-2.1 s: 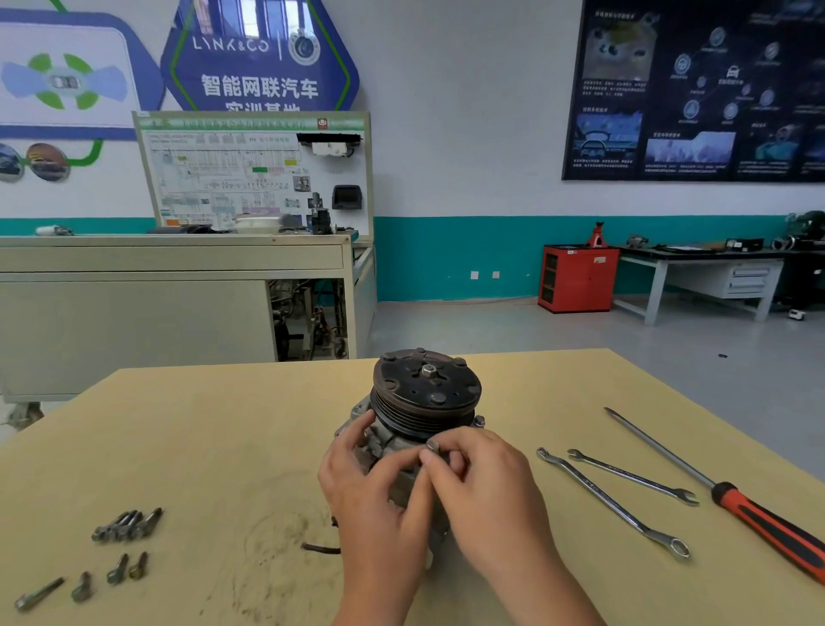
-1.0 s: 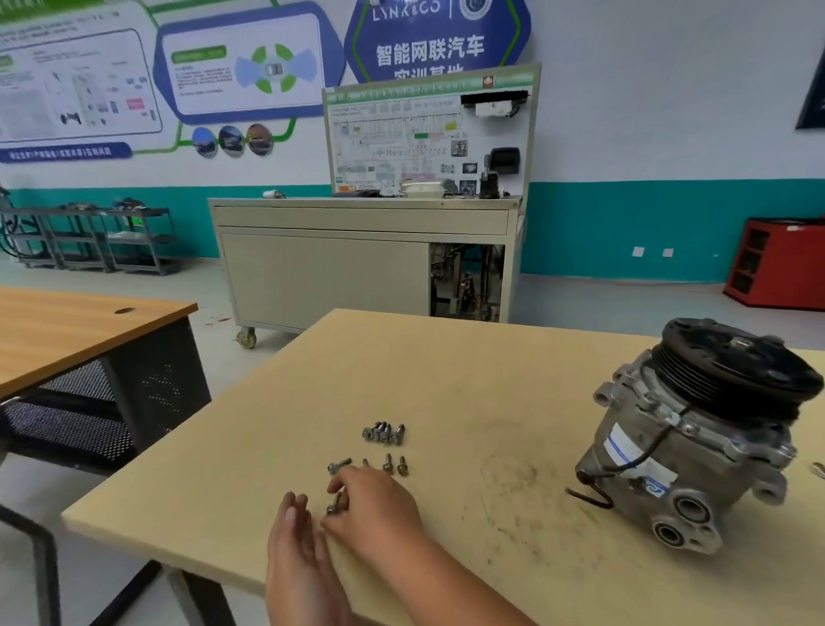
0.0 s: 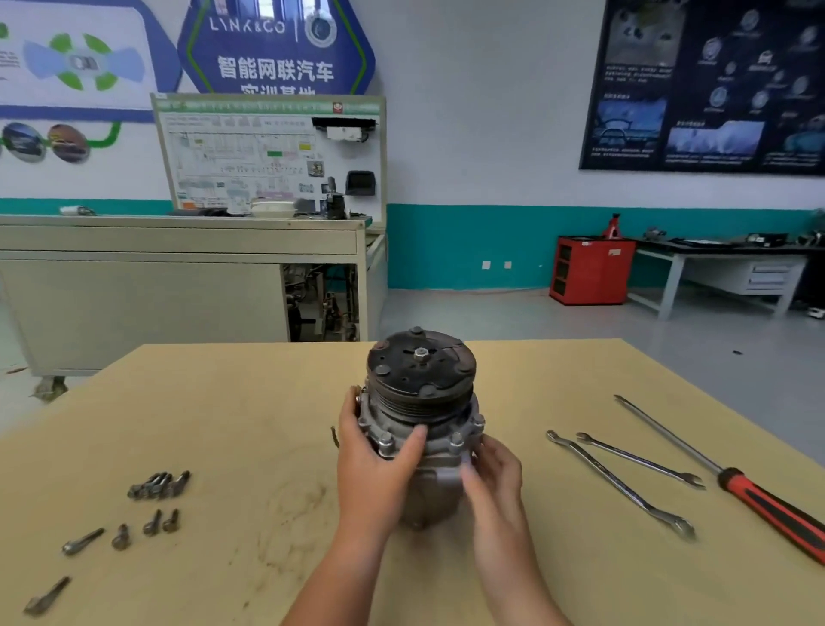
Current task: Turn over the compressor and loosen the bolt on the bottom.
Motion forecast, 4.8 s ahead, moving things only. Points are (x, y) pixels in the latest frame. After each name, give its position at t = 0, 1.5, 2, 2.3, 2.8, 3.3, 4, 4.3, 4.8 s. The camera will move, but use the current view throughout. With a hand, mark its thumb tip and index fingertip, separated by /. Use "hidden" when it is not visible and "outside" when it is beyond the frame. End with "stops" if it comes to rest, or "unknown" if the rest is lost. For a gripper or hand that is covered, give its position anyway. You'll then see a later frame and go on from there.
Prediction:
metal compressor with black pulley: (419, 428) (427, 423) (433, 426) stops
long offset ring wrench: (619, 484) (430, 547) (406, 551) (458, 535) (467, 537) (548, 455) (495, 537) (543, 440) (509, 513)
left hand: (426, 426)/(361, 381) (432, 487)/(378, 373) (437, 430)/(386, 370) (460, 463)/(385, 384) (464, 465)/(390, 384) (473, 469)/(396, 388) (473, 471)/(395, 385) (464, 470)/(400, 386) (466, 474)/(398, 385)
right hand: (458, 466)/(468, 441) (428, 496)/(420, 526) (405, 459)/(398, 494) (445, 461)/(435, 496) (442, 457)/(447, 498) (472, 434)/(507, 460) (450, 458)/(459, 494) (483, 430)/(494, 450) (448, 449)/(464, 483)

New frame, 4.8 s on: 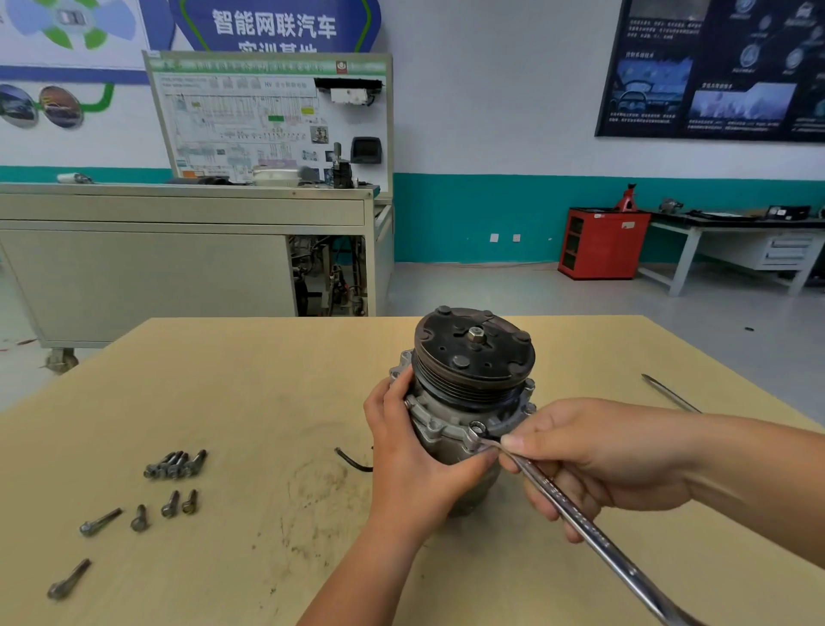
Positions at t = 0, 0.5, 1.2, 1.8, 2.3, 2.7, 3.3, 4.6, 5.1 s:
long offset ring wrench: (576, 519) (590, 516) (624, 525) (570, 533) (579, 431) (563, 537) (620, 493) (585, 528) (568, 413)
right hand: (490, 439)/(510, 476) (521, 446)/(539, 476) (494, 432)/(520, 469) (489, 437)/(504, 477) (520, 425)/(536, 448) (483, 438)/(498, 481) (529, 435)/(551, 468) (508, 441)/(521, 475) (510, 407)/(535, 429)

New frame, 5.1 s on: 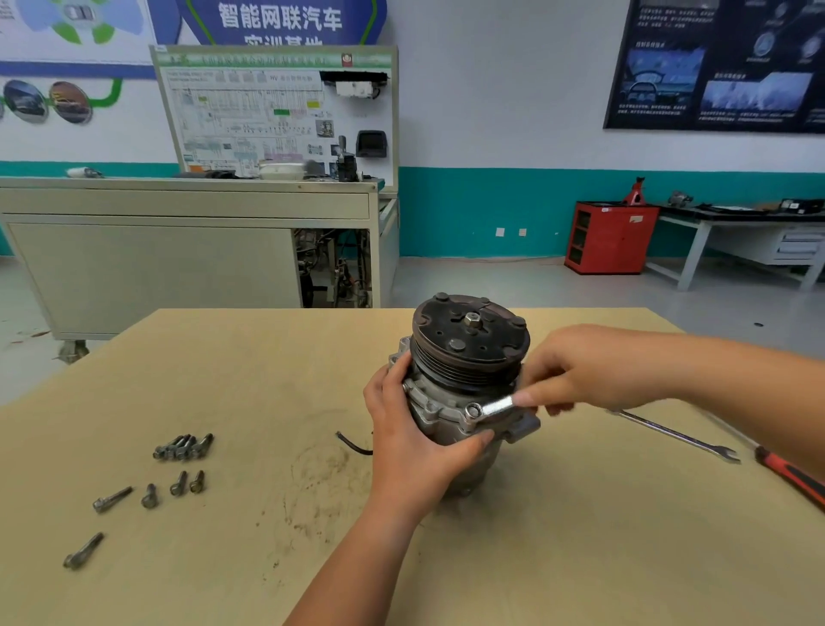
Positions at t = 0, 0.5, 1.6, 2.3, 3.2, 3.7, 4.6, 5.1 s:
long offset ring wrench: (561, 395) (559, 509) (553, 387) (598, 506) (549, 515) (567, 504) (574, 501) (556, 511)
right hand: (505, 389)/(529, 410) (478, 426)/(502, 462) (498, 392)/(517, 408) (482, 418)/(518, 454) (476, 426)/(496, 468) (510, 427)/(529, 462) (507, 416)/(527, 449) (482, 422)/(497, 462)

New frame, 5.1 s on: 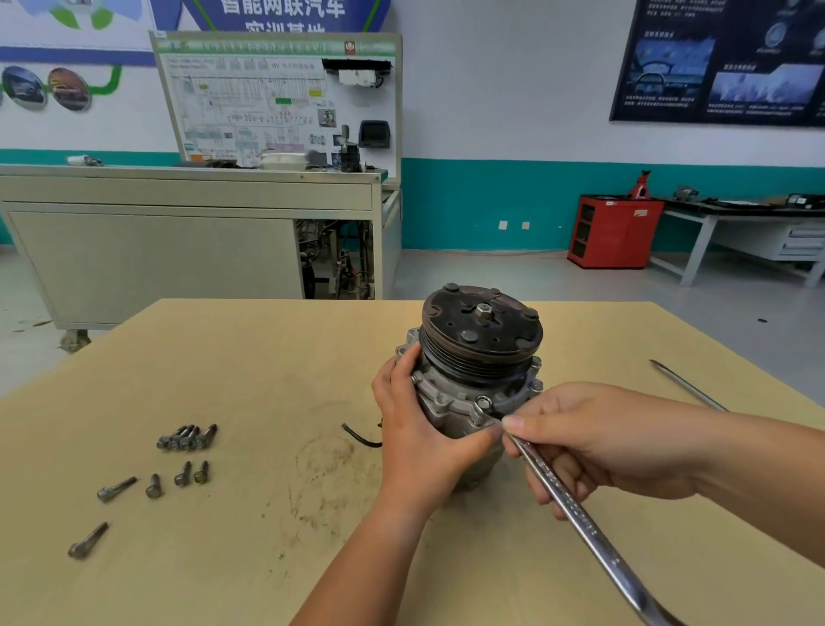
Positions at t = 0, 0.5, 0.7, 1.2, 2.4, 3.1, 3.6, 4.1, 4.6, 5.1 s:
long offset ring wrench: (571, 507) (618, 455) (591, 493) (623, 493) (627, 435) (565, 387) (616, 498) (627, 484) (614, 495) (584, 408)
right hand: (493, 416)/(510, 457) (532, 405)/(550, 433) (518, 404)/(522, 440) (505, 415)/(527, 458) (532, 399)/(552, 427) (513, 384)/(535, 410) (493, 401)/(509, 442) (499, 406)/(527, 444) (528, 418)/(535, 448) (505, 395)/(551, 423)

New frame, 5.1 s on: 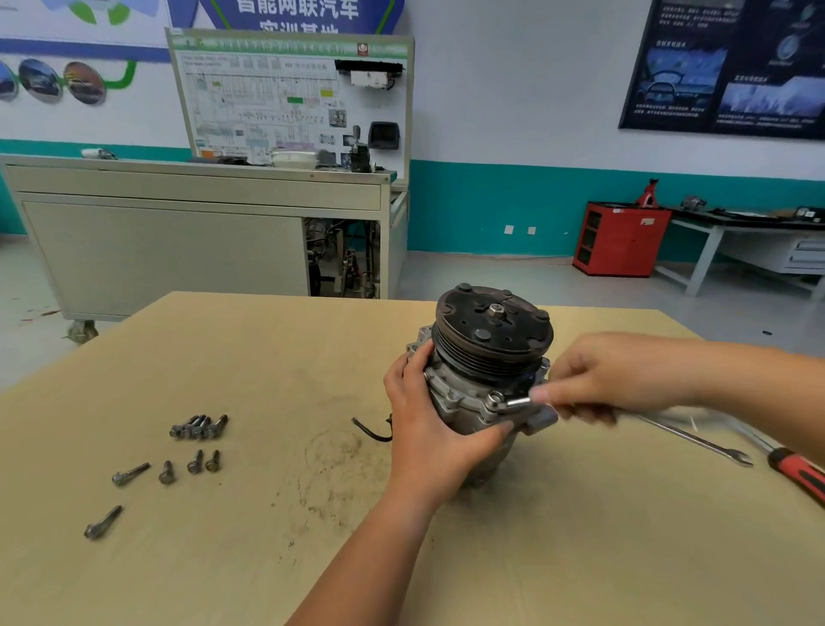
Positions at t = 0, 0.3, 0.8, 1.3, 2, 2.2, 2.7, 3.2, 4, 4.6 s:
long offset ring wrench: (593, 408) (631, 464) (581, 491) (572, 387) (559, 491) (595, 400) (548, 492) (583, 368) (615, 491) (573, 491)
right hand: (515, 393)/(560, 421) (559, 411)/(579, 438) (497, 399)/(513, 441) (513, 385)/(540, 409) (500, 413)/(513, 452) (527, 391)/(547, 412) (501, 423)/(517, 455) (534, 381)/(543, 393) (507, 407)/(533, 444) (520, 418)/(530, 458)

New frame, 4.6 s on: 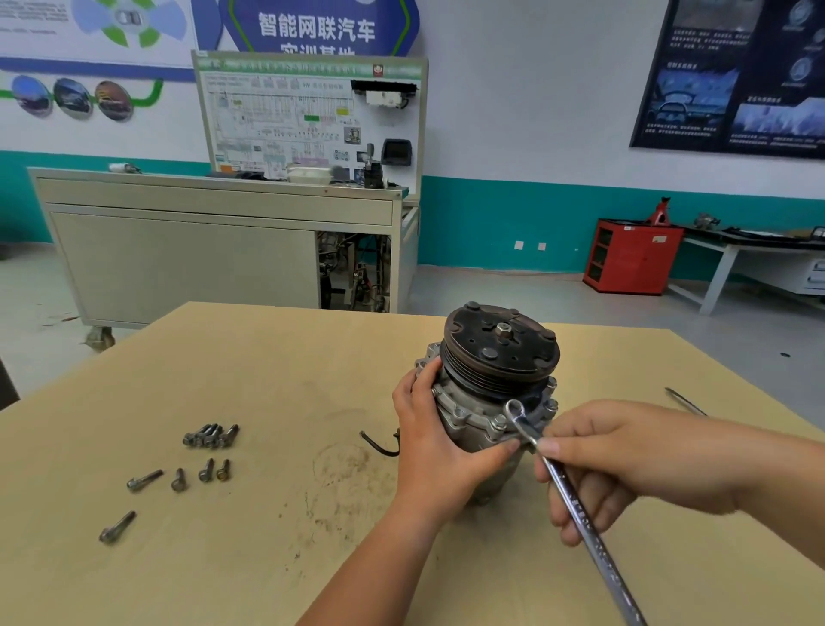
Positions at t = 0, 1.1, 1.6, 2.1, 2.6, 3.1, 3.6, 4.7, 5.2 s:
metal compressor with black pulley: (491, 400) (493, 400) (491, 402) (489, 398) (489, 398) (489, 398) (489, 398) (474, 405) (461, 406)
long offset ring wrench: (577, 511) (598, 524) (599, 414) (623, 463) (623, 472) stops
long flange bolt: (498, 425) (502, 420) (496, 423) (496, 423) (498, 423) (456, 449) (141, 526) stops
left hand: (525, 448)/(454, 355) (524, 448)/(453, 355) (525, 447)/(449, 352) (661, 581)/(641, 500) (501, 447)/(507, 401) (457, 474)/(458, 425) (123, 533)/(119, 504) (480, 410)/(427, 355) (670, 550)/(651, 503)
right hand: (526, 436)/(535, 476) (512, 423)/(529, 463) (547, 417)/(548, 439) (599, 439)/(588, 448) (494, 435)/(504, 420) (442, 460)/(434, 438) (146, 515)/(157, 506) (525, 401)/(522, 372) (588, 452)/(611, 461)

